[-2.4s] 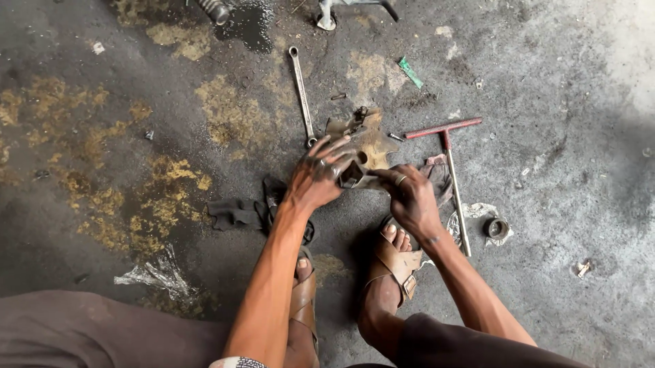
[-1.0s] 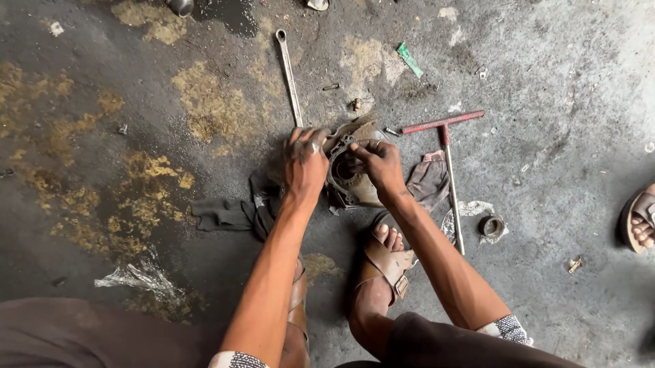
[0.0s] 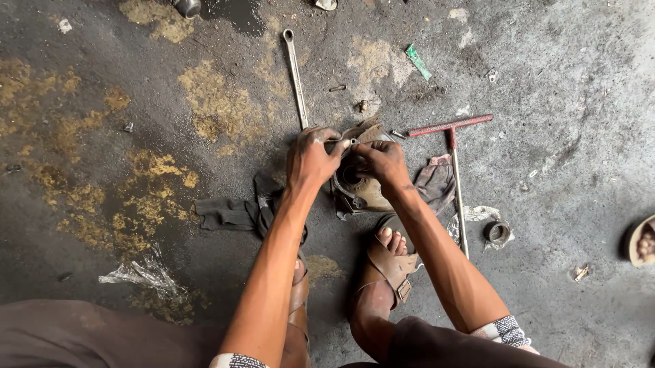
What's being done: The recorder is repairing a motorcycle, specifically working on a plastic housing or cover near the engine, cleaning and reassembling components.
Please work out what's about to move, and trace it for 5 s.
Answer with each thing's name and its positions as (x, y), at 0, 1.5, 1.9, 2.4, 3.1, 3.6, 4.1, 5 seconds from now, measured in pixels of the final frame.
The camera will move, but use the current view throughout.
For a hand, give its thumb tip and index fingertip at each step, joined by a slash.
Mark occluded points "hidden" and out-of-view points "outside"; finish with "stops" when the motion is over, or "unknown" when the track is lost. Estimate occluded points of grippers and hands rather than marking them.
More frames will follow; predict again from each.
left hand: (338, 144)/(336, 138) (344, 145)/(336, 140) (345, 146)/(336, 140) (346, 147)/(339, 141) (349, 150)/(340, 143) (346, 150)/(341, 143) (349, 150)/(343, 143) (340, 158)/(336, 144)
right hand: (358, 145)/(355, 151) (360, 199)/(361, 192) (361, 201)/(361, 195) (361, 202)/(359, 198) (355, 210)/(358, 201) (355, 212)/(356, 202) (360, 226)/(362, 201) (360, 233)/(358, 205)

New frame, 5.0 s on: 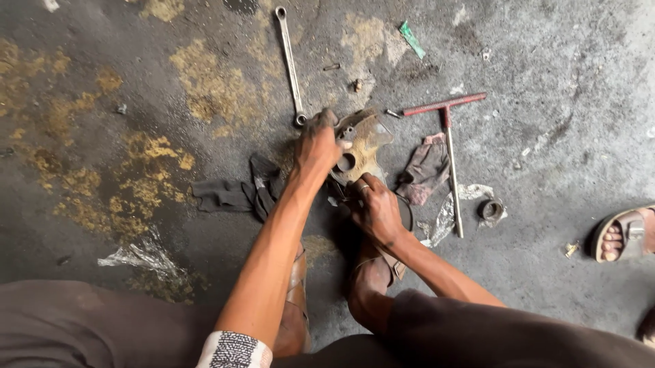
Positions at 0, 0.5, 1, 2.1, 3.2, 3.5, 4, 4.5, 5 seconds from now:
left hand: (335, 140)/(331, 125) (330, 162)/(328, 113) (347, 154)/(348, 150) (328, 167)/(333, 171) (331, 179)/(338, 172) (331, 175)/(338, 168) (321, 164)/(305, 155) (328, 174)/(313, 173) (329, 189)/(318, 181)
right hand: (356, 213)/(354, 185) (358, 211)/(357, 184) (356, 204)/(357, 183) (364, 201)/(361, 186) (349, 206)/(354, 190) (340, 197)/(346, 191) (336, 189)/(340, 190) stops

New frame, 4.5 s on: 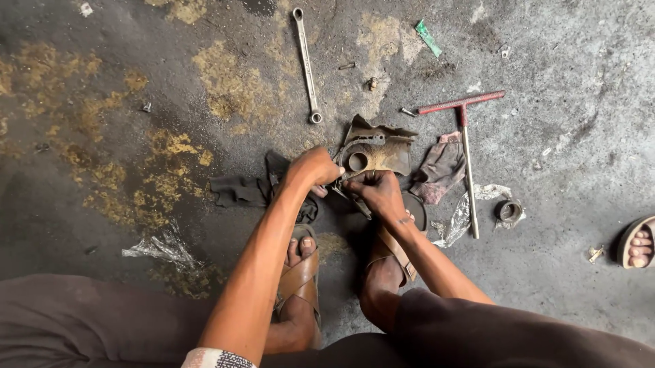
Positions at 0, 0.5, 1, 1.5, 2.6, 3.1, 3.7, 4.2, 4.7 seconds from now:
left hand: (341, 171)/(326, 171) (342, 187)/(331, 178) (349, 186)/(317, 167) (335, 163)/(328, 135) (348, 151)/(336, 137) (351, 151)/(335, 140) stops
right hand: (348, 185)/(351, 185) (350, 185)/(350, 184) (362, 173)/(362, 164) (363, 147)/(355, 133) (358, 135)/(362, 127) (368, 139)/(369, 128) (398, 158)/(411, 144) (401, 152)/(408, 146) (399, 155)/(414, 138)

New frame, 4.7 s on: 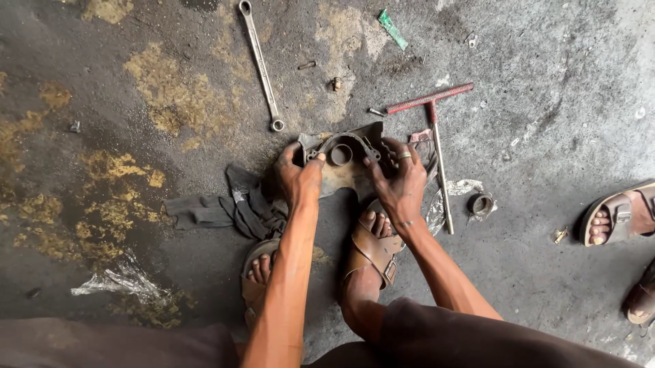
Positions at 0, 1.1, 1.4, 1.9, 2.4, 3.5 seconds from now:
dirty plastic engine cover: (343, 164) (344, 163) (344, 163) (353, 158) (368, 157) (262, 96)
left hand: (323, 161)/(299, 143) (323, 157)/(303, 143) (324, 155)/(311, 149) (327, 155)/(284, 152) (298, 169)/(320, 124) (269, 140)/(244, 114)
right hand: (371, 158)/(385, 140) (378, 151)/(387, 137) (374, 151)/(392, 130) (329, 208)/(337, 188) (381, 202)/(382, 189) (375, 106)/(375, 93)

